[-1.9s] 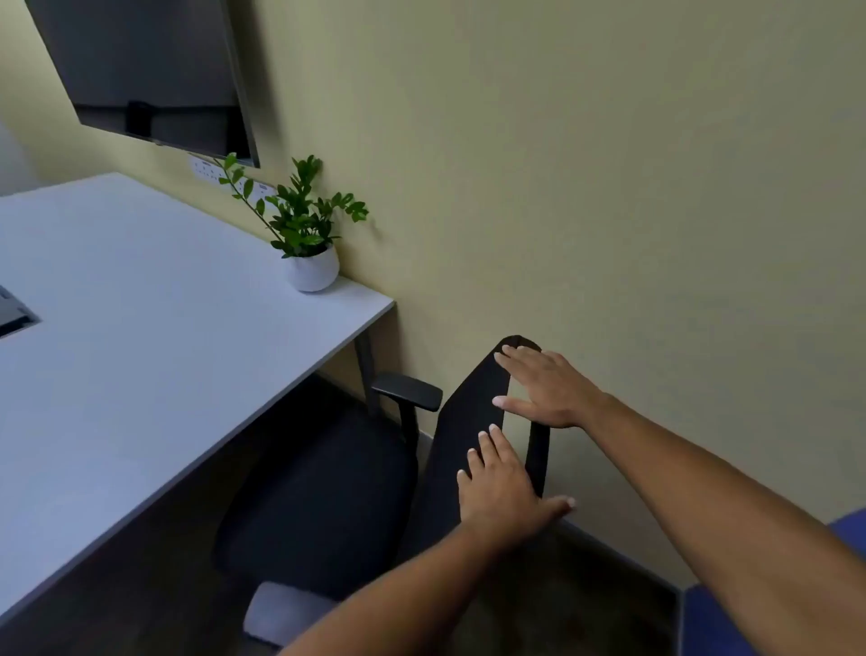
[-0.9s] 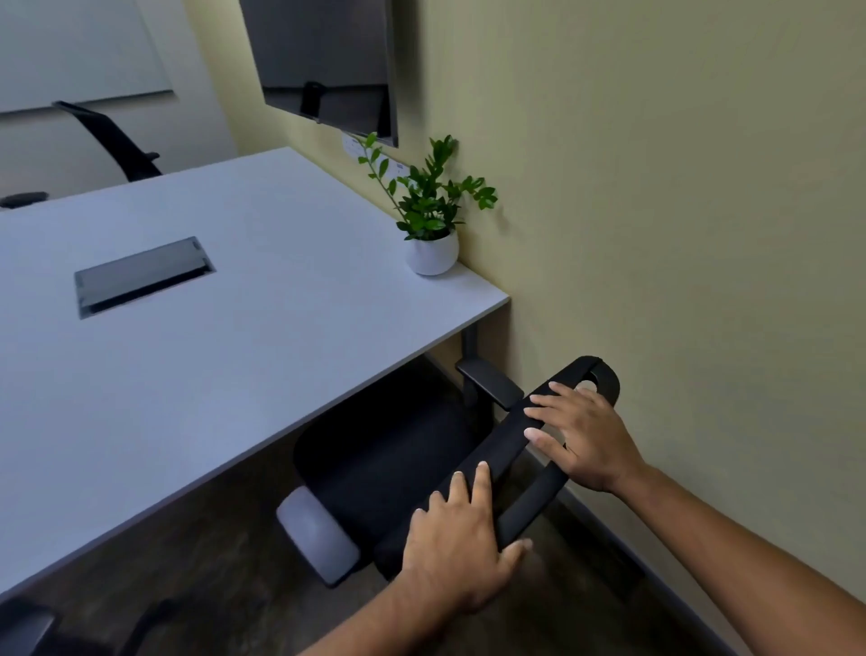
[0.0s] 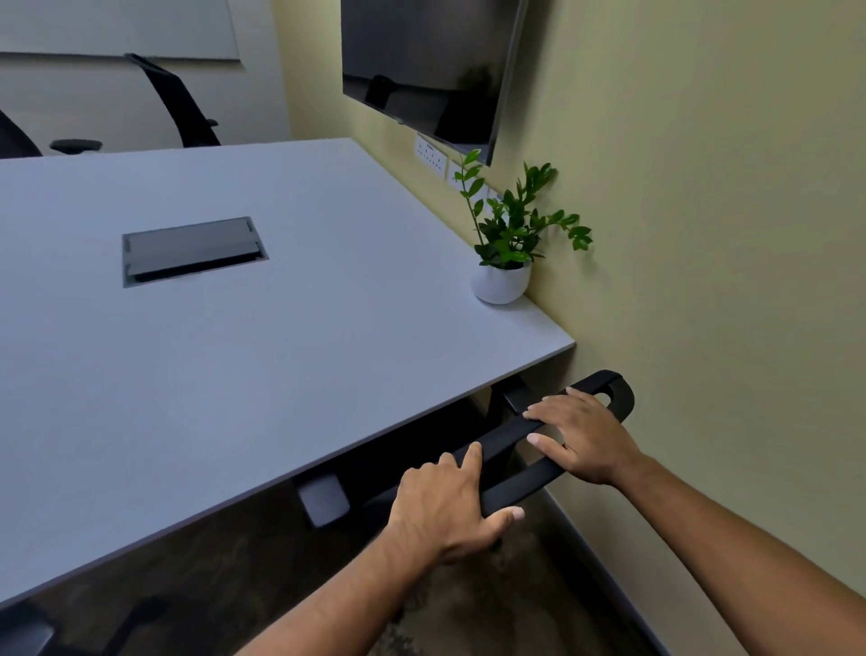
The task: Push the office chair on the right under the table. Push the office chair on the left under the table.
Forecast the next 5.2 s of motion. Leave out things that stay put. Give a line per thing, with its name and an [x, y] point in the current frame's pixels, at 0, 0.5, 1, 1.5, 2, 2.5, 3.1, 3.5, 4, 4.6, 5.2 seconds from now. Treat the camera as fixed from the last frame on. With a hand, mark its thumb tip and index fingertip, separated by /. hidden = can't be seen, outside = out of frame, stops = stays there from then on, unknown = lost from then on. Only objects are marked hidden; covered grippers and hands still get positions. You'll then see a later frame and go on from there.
black office chair: [494, 453] [474, 438] [447, 438] [430, 444] [408, 452] stops
black office chair: [27, 633] [27, 633] [27, 633] [27, 633] [27, 633] [27, 633] [27, 633] [27, 633] outside outside outside
left hand: [520, 504]/[470, 432] [470, 458]/[433, 407] [456, 436]/[424, 395] [440, 414]/[407, 406] [399, 406]/[350, 377] [210, 507]/[106, 502] outside unknown
right hand: [532, 434]/[528, 418] [492, 401]/[489, 388] [472, 382]/[476, 378] [485, 380]/[478, 370] [463, 360]/[447, 334] [344, 375]/[329, 337] outside unknown

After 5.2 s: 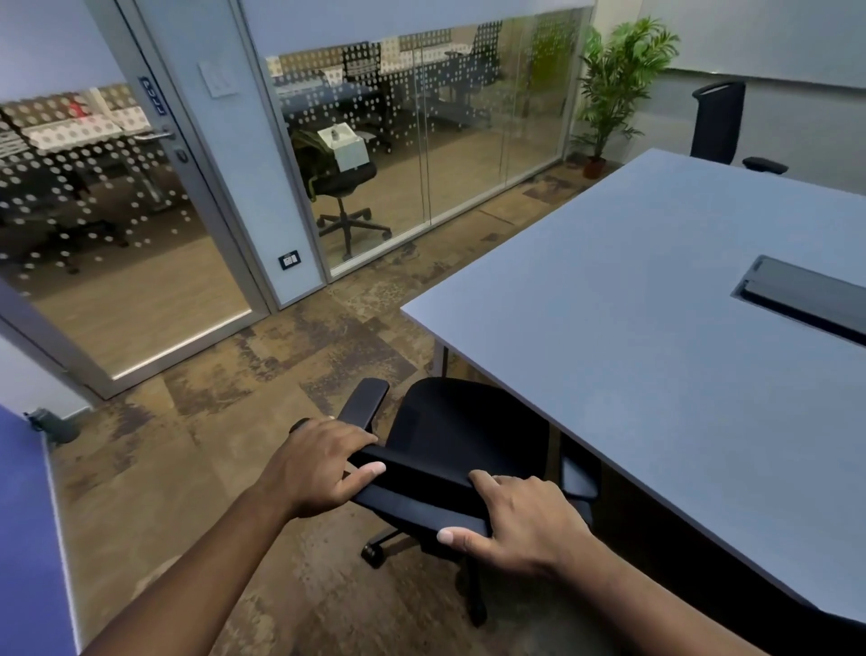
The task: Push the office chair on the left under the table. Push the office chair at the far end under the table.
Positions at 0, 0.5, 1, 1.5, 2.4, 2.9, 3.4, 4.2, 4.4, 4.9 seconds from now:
black office chair: [433, 480] [477, 480] [511, 469] [522, 445] [511, 436] [527, 443] [527, 443] hidden hidden hidden
left hand: [379, 458]/[372, 442] [437, 436]/[430, 423] [489, 405]/[480, 393] [512, 360]/[497, 367] [510, 354]/[505, 337] [495, 311]/[475, 282] [369, 253]/[349, 236] [352, 189]/[338, 175] [360, 168]/[351, 158] [406, 150]/[404, 142]
right hand: [439, 531]/[480, 491] [493, 516]/[538, 485] [545, 476]/[581, 462] [569, 429]/[606, 434] [568, 408]/[595, 405] [528, 313]/[553, 306] [415, 242]/[448, 230] [382, 190]/[407, 180] [394, 177]/[419, 171] [436, 158]/[460, 157]

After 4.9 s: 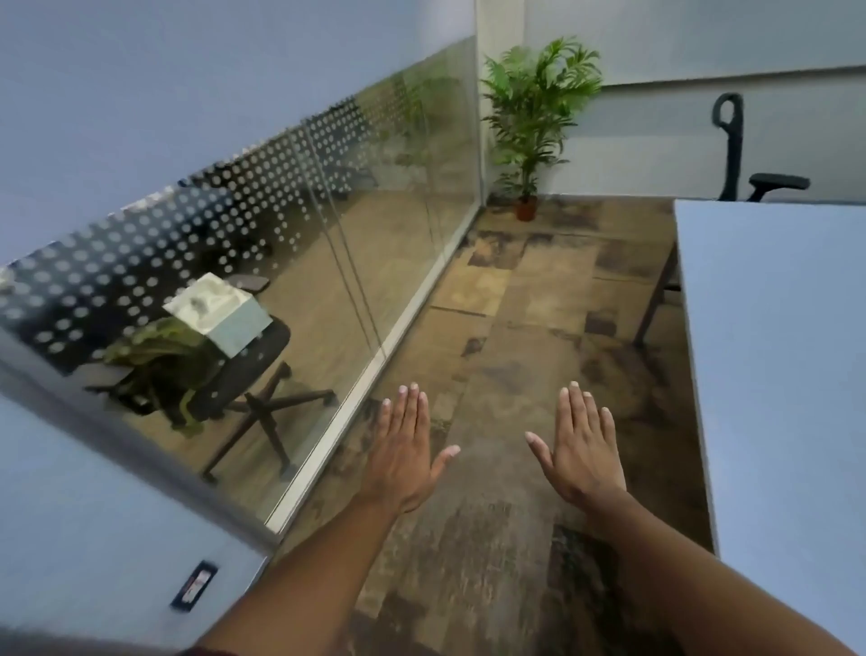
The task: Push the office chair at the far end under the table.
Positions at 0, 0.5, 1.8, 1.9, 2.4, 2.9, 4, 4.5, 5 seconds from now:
black office chair: [737, 162] [737, 162] [737, 162] [737, 162] [737, 162] [737, 162] [743, 143] [769, 142] [791, 145]
left hand: [457, 444]/[419, 398] [496, 303]/[475, 273] [593, 131]/[587, 123] [602, 128]/[596, 119] [665, 98]/[664, 85] [722, 91]/[739, 84] [748, 104]/[756, 112] [784, 106]/[795, 114] [822, 108]/[835, 117]
right hand: [531, 432]/[567, 395] [548, 299]/[583, 276] [618, 124]/[644, 115] [626, 121]/[652, 110] [689, 89]/[719, 82] [714, 103]/[753, 104] [721, 99]/[724, 120] [744, 89]/[768, 117] [776, 95]/[793, 123]

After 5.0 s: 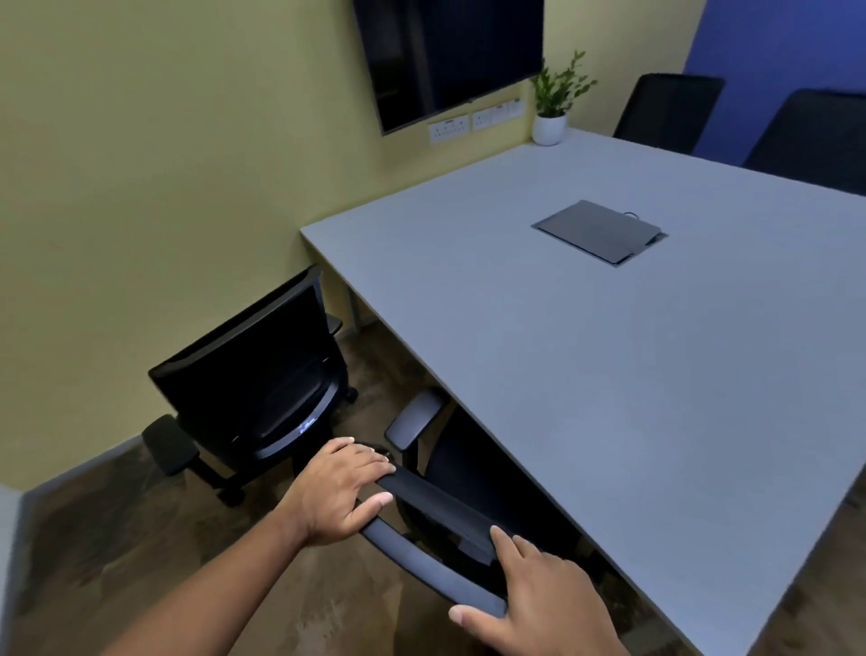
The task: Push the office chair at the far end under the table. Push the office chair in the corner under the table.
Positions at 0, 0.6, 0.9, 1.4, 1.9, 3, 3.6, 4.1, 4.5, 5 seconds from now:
black office chair: [460, 521] [464, 484] [464, 478] [470, 473] [475, 470] [427, 384] stops
black office chair: [257, 385] [257, 385] [257, 385] [257, 385] [257, 385] [257, 385] [257, 385] [257, 385] [270, 393] [275, 392]
left hand: [389, 493]/[391, 469] [398, 428]/[404, 415] [401, 415]/[408, 403] [421, 397]/[424, 392] [432, 384]/[435, 378] [411, 350]/[412, 313] [280, 292]/[255, 272] [213, 318]/[174, 319] [227, 328]/[201, 339] [224, 330]/[203, 347]
right hand: [448, 601]/[487, 512] [417, 505]/[481, 493] [417, 500]/[473, 518] [419, 470]/[483, 435] [439, 454]/[494, 439] [440, 371]/[491, 353] [327, 284]/[358, 259] [237, 291]/[247, 256] [264, 294]/[278, 283] [271, 296]/[291, 301]

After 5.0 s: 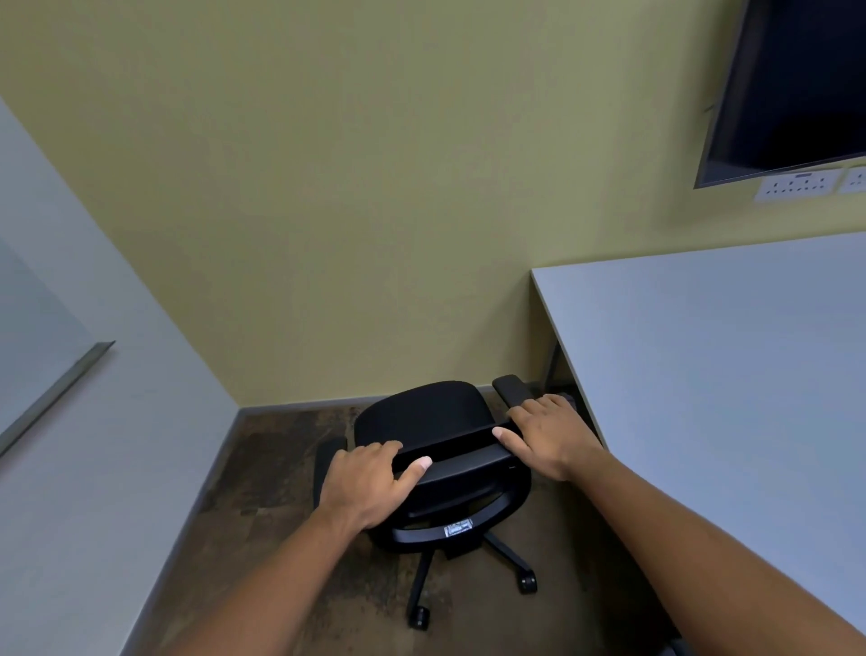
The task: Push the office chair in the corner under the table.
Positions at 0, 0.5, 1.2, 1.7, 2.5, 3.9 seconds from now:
black office chair: [444, 471] [442, 474] [433, 461] [462, 425] [511, 371] [538, 327]
left hand: [425, 455]/[395, 441] [407, 471]/[396, 443] [393, 429]/[407, 412] [431, 385]/[435, 381] [489, 316]/[497, 327] [539, 281]/[542, 289]
right hand: [497, 424]/[514, 424] [494, 456]/[516, 461] [459, 460]/[496, 485] [465, 428]/[504, 454] [495, 366]/[546, 380] [520, 312]/[558, 341]

